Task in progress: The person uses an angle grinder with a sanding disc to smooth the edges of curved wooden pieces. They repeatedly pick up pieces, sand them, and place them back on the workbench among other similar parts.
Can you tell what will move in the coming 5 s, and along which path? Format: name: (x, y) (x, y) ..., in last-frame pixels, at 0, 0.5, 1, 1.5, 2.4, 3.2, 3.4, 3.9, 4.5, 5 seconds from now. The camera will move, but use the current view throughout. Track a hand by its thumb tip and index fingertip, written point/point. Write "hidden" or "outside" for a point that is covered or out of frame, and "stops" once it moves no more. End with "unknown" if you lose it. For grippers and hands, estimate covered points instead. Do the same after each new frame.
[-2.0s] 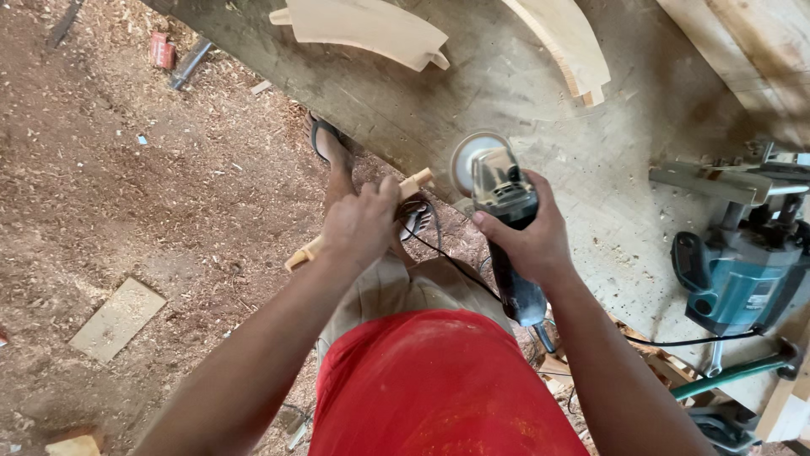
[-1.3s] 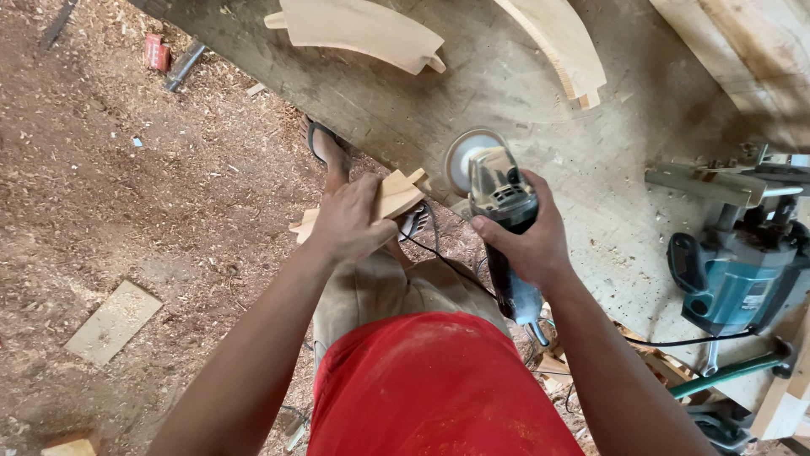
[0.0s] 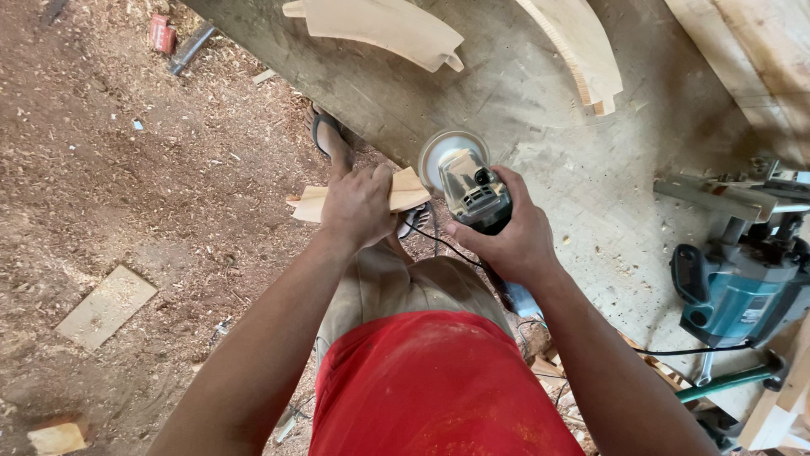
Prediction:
angle grinder with sanding disc: (485, 212) (491, 212) (486, 214) (484, 214) (509, 221) (482, 208) (483, 208) (514, 219) (484, 196) (467, 194)
left hand: (391, 211)/(380, 189) (391, 208)/(381, 184) (394, 204)/(378, 182) (391, 202)/(379, 182) (401, 209)/(382, 175) (394, 216)/(383, 193) (394, 217)/(383, 193) (391, 211)/(391, 186) (395, 194)/(383, 177) (393, 195)/(379, 174)
right hand: (450, 230)/(494, 170) (461, 229)/(501, 171) (452, 231)/(495, 170) (450, 231)/(492, 172) (475, 222)/(515, 171) (448, 226)/(488, 167) (449, 227)/(489, 167) (485, 214)/(517, 165) (448, 209)/(484, 151) (430, 212)/(474, 147)

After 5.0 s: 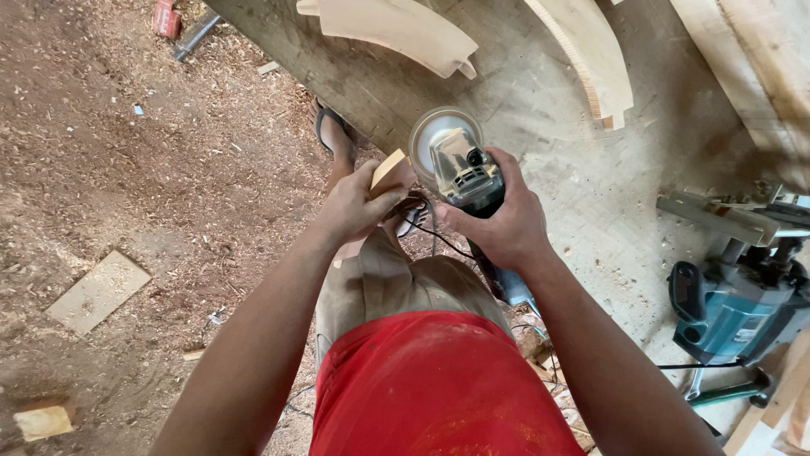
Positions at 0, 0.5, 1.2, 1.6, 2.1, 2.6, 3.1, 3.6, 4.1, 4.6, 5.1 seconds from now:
angle grinder with sanding disc: (477, 198) (477, 197) (481, 200) (501, 204) (482, 200) (487, 199) (487, 206) (487, 207) (489, 212) (485, 213) (526, 228)
left hand: (402, 195)/(388, 174) (403, 196)/(390, 173) (405, 195)/(395, 166) (405, 196)/(395, 171) (405, 194)/(395, 166) (406, 195)/(397, 167) (404, 197)/(394, 175) (405, 197)/(393, 173) (402, 210)/(390, 186) (403, 213)/(392, 186) (403, 204)/(393, 185)
right hand: (440, 214)/(486, 151) (442, 215)/(485, 152) (443, 215)/(485, 154) (464, 204)/(503, 151) (446, 215)/(487, 153) (455, 211)/(492, 155) (451, 221)/(495, 160) (452, 224)/(493, 164) (456, 226)/(499, 169) (448, 227)/(494, 170) (498, 222)/(536, 177)

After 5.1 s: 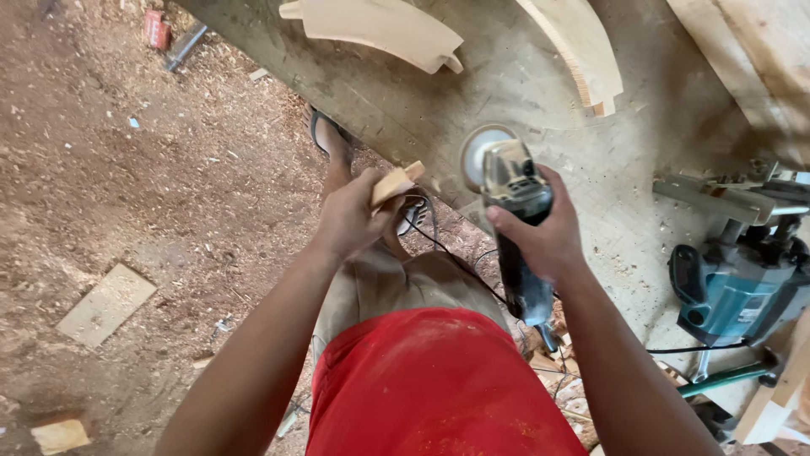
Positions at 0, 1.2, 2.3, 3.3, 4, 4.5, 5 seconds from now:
angle grinder with sanding disc: (519, 222) (604, 271) (646, 224) (651, 287) (498, 196) (459, 193) (450, 192)
short curved wooden piece with tenons: (375, 203) (436, 146) (497, 126) (493, 158) (354, 193) (344, 197) (348, 197)
left hand: (397, 205)/(386, 187) (439, 106)/(436, 99) (522, 274)/(555, 232) (454, 184)/(489, 148) (378, 198)/(359, 186) (363, 206)/(362, 179) (364, 207)/(363, 181)
right hand: (490, 218)/(527, 171) (611, 245)/(636, 228) (727, 218)/(666, 202) (724, 290)/(684, 259) (465, 216)/(503, 155) (429, 212)/(471, 151) (419, 214)/(461, 150)

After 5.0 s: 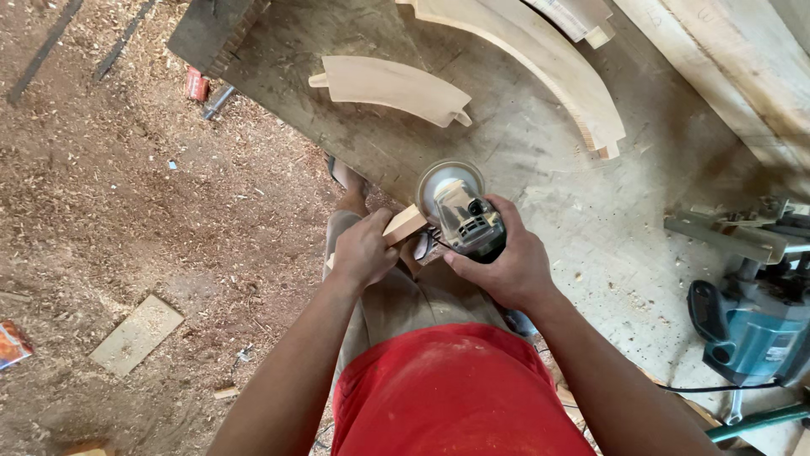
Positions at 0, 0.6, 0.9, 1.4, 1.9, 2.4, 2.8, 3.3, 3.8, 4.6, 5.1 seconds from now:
angle grinder with sanding disc: (478, 238) (495, 236) (483, 239) (486, 240) (528, 250) (544, 250) (543, 251) (484, 229) (473, 229) (485, 229) (478, 230)
short curved wooden piece with tenons: (380, 238) (379, 237) (377, 236) (378, 235) (378, 237) (385, 236) (386, 232) (373, 238) (369, 241) (367, 248) (365, 248)
left hand: (394, 246)/(392, 221) (394, 246)/(389, 225) (395, 245)/(388, 224) (395, 245)/(388, 223) (396, 255)/(386, 211) (384, 222)/(374, 209) (399, 230)/(384, 213) (392, 226)/(381, 221) (388, 229)/(382, 218) (389, 231)/(386, 212) (390, 234)/(386, 210)
right hand: (450, 260)/(487, 198) (466, 253)/(504, 195) (455, 263)/(492, 201) (457, 262)/(495, 201) (499, 254)/(534, 204) (519, 255)/(556, 201) (515, 253)/(553, 201) (453, 251)/(490, 190) (446, 250)/(482, 190) (457, 252)/(493, 192) (448, 252)/(486, 192)

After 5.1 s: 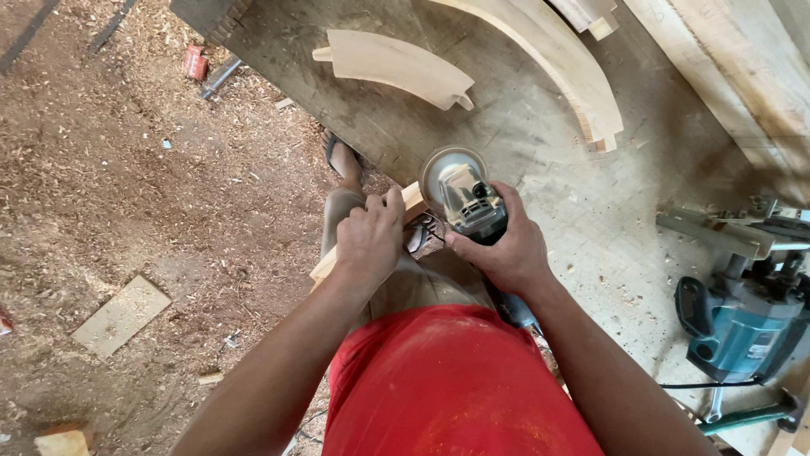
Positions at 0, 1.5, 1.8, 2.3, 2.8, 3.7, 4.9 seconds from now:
angle grinder with sanding disc: (481, 220) outside outside (690, 233) (659, 224) (650, 222) outside
short curved wooden piece with tenons: (368, 232) (499, 162) (499, 162) (499, 162) (476, 123) outside outside
left hand: (391, 222)/(388, 198) (628, 329)/(655, 257) (663, 322)/(617, 255) (516, 242)/(526, 219) (421, 169)/(434, 124) outside outside
right hand: (451, 240)/(490, 183) outside/(768, 192) (802, 227)/(718, 181) (590, 227)/(609, 220) (579, 237)/(589, 238) (550, 264)/(599, 272) (503, 182)/(516, 172)

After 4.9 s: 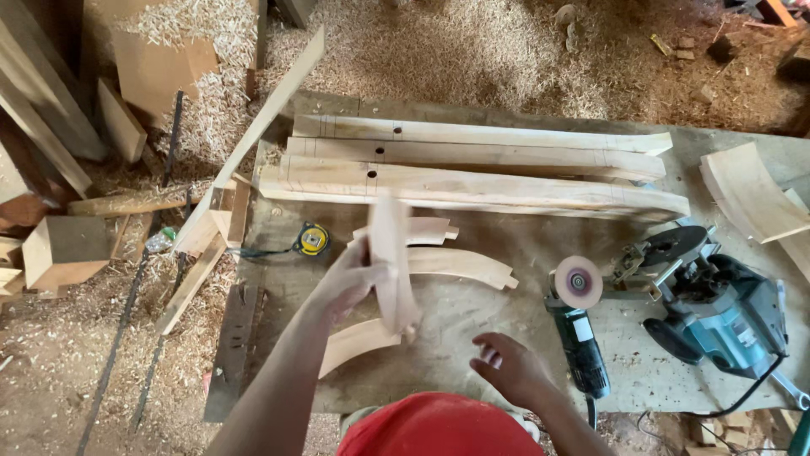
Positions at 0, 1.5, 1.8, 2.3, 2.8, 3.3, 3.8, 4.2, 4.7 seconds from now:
short curved wooden piece with tenons: (391, 263) (465, 327) (486, 310) (476, 317) (457, 334) (449, 332) (459, 327) (430, 325) (400, 316)
left hand: (392, 269)/(393, 238) (436, 306)/(451, 293) (384, 261)/(423, 278) (373, 280)/(410, 281) (398, 324)/(412, 328) (415, 339)/(419, 334) (421, 346)/(413, 325) (398, 336)/(402, 322) (376, 328)/(378, 315)
right hand: (473, 365)/(476, 343) (527, 295)/(507, 289) (549, 299)/(523, 295) (542, 310)/(515, 312) (510, 286)/(496, 278) (507, 284)/(489, 276) (516, 293)/(503, 275) (497, 293)/(489, 276) (493, 322)/(484, 314)

